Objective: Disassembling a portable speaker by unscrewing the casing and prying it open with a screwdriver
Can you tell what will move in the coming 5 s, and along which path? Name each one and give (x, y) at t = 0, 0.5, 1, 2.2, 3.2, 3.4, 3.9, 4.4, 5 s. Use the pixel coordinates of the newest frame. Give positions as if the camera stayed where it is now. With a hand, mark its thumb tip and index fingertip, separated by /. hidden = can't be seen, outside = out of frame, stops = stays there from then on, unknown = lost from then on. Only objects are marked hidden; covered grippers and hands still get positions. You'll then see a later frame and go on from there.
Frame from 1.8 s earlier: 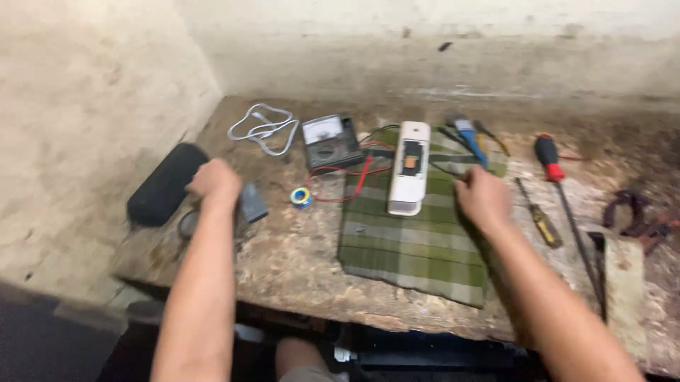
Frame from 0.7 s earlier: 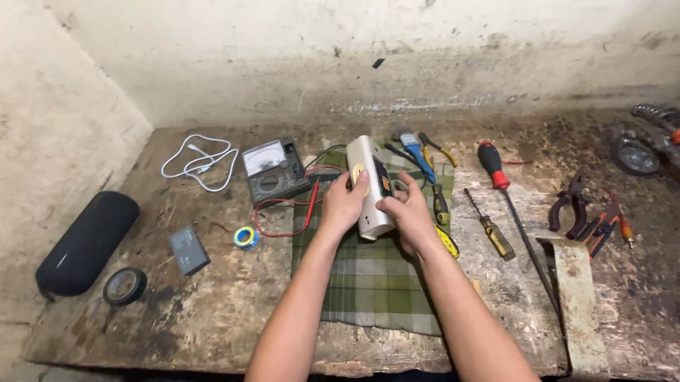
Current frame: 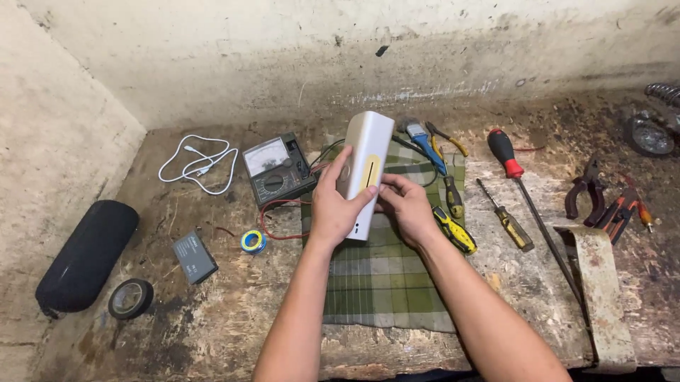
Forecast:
left hand: (376, 191)/(350, 145) (372, 186)/(342, 152) (364, 177)/(343, 150) (375, 180)/(377, 164) (371, 188)/(370, 166) (370, 181)/(369, 165) (377, 179)/(371, 167) (369, 172)/(366, 170) (378, 188)/(367, 174)
right hand: (378, 187)/(374, 176) (385, 185)/(382, 177) (382, 183)/(384, 168) (388, 185)/(387, 169) (391, 182)/(387, 174) (390, 182)/(385, 177) (389, 182)/(384, 178) (467, 215)/(468, 203) (604, 203)/(640, 198)

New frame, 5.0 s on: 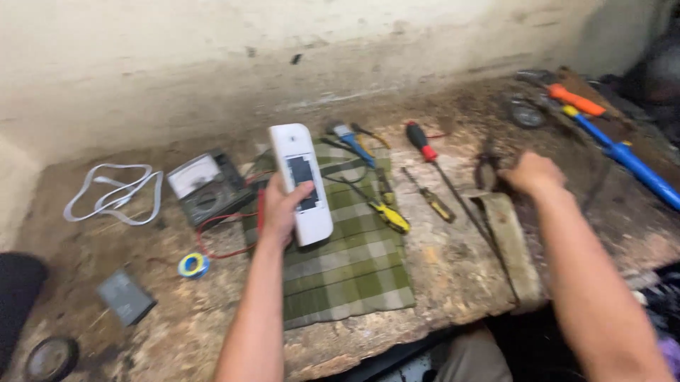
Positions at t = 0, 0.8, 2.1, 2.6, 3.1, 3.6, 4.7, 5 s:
orange and black utility knife: hidden hidden (364, 120) (367, 126) (365, 126) (362, 118) (376, 156) (380, 167)
left hand: (313, 185)/(300, 174) (287, 165)/(302, 168) (292, 168)/(302, 177) (288, 166)/(299, 175) (290, 167)/(299, 176) (293, 169)/(301, 177) (285, 168)/(294, 172) (285, 170)/(293, 169)
right hand: (500, 170)/(523, 162) (337, 163)/(331, 153) (316, 152)/(319, 152) (318, 154)/(316, 154) (315, 149)/(318, 149) (312, 156)/(320, 151) (322, 162)/(330, 169) (319, 158)/(325, 162)

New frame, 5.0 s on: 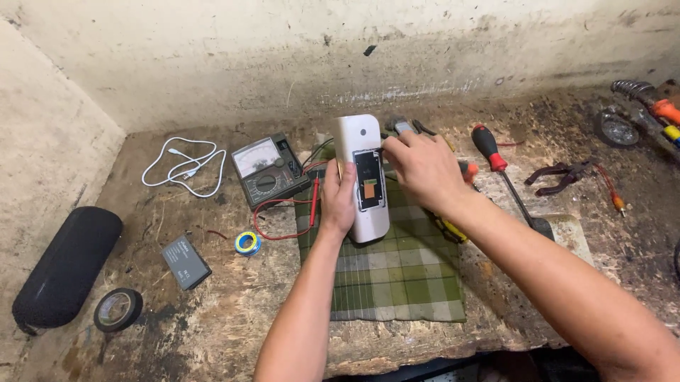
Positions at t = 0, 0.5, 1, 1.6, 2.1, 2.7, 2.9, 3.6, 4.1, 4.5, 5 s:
white portable speaker: (364, 178) (365, 181) (365, 179) (365, 179) (365, 178) (362, 178) (361, 180) (358, 180) (354, 178) (355, 180) (347, 176)
orange and black utility knife: (464, 170) (448, 120) (447, 110) (417, 128) (395, 142) (402, 183) (399, 187) (424, 142) (412, 154) (412, 163) (412, 163)
left hand: (354, 161)/(358, 161) (356, 165)/(359, 162) (358, 162)/(360, 163) (359, 162)/(360, 162) (359, 159)/(358, 161) (345, 154)/(366, 154) (346, 155)/(374, 165) (337, 155)/(371, 163) (330, 155)/(367, 160) (332, 156)/(369, 162) (322, 155)/(362, 157)
right hand: (388, 153)/(393, 158) (376, 149)/(381, 148) (374, 154)/(382, 153) (375, 162)/(374, 154) (378, 160)/(374, 154) (363, 148)/(366, 143) (359, 155)/(358, 152) (401, 152)/(414, 136) (405, 169)/(415, 143) (398, 155)/(403, 139) (384, 166)/(380, 150)

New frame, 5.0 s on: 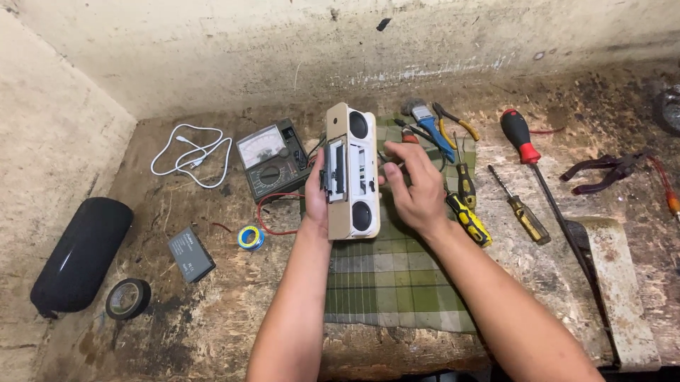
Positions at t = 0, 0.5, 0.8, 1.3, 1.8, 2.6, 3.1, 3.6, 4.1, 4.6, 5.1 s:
white portable speaker: (352, 172) (349, 172) (345, 171) (345, 172) (343, 176) (345, 186) (346, 185) (345, 183) (348, 175) (349, 167) (365, 167)
left hand: (324, 149)/(368, 150) (325, 150)/(360, 145) (322, 149)/(357, 143) (320, 156)/(356, 151) (312, 168)/(356, 163) (309, 164)/(362, 167) (313, 158)/(363, 169) (316, 149)/(369, 176) (323, 153)/(360, 148) (325, 144)/(364, 149) (340, 148)/(355, 150)
right hand: (390, 164)/(386, 145) (384, 171)/(375, 151) (382, 175)/(372, 153) (380, 182)/(371, 156) (380, 198)/(370, 161) (376, 210)/(377, 189) (378, 203)/(377, 187) (382, 196)/(380, 171) (382, 175)/(378, 151) (379, 162)/(365, 147) (381, 161)/(372, 149)

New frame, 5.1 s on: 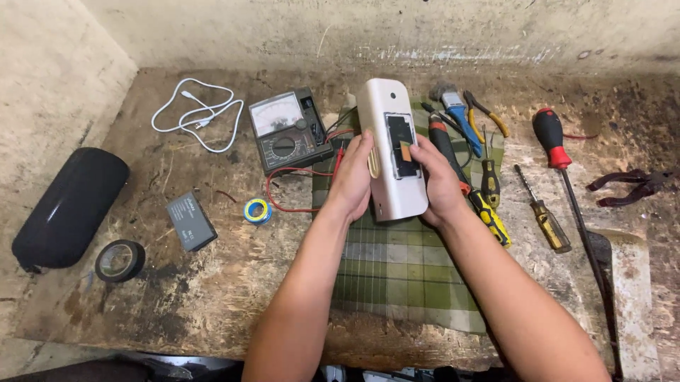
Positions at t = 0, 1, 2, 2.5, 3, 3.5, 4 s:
left hand: (372, 127)/(384, 131) (389, 135)/(376, 126) (372, 132)/(376, 126) (378, 128)/(383, 137) (382, 128)/(384, 140) (387, 132)/(390, 127) (384, 133)/(380, 129)
right hand: (412, 146)/(401, 132) (424, 140)/(409, 144) (420, 148)/(402, 134) (402, 153)/(396, 131) (395, 158)/(406, 115) (399, 161)/(417, 117) (387, 178)/(403, 141)

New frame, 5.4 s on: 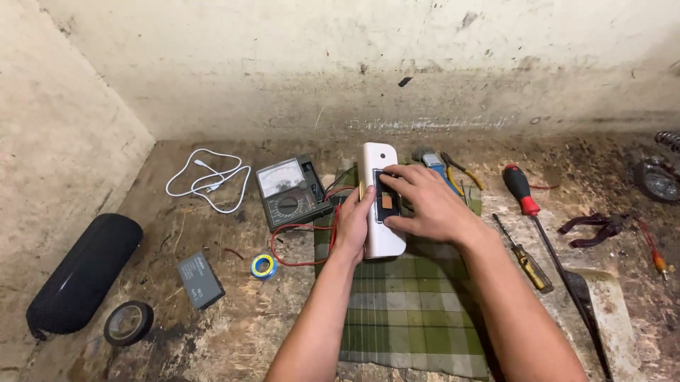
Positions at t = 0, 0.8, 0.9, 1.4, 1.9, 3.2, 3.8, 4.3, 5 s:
left hand: (377, 187)/(379, 186) (361, 185)/(369, 182) (362, 184)/(369, 181) (364, 184)/(368, 177) (371, 194)/(371, 174) (391, 215)/(376, 176) (391, 215)/(372, 177) (396, 213)/(374, 175) (400, 212)/(375, 179)
right hand: (388, 223)/(380, 182) (387, 213)/(369, 178) (388, 214)/(370, 177) (380, 217)/(368, 177) (374, 216)/(382, 184) (394, 203)/(401, 177) (401, 200)/(406, 193) (397, 201)/(407, 189) (391, 200)/(403, 179)

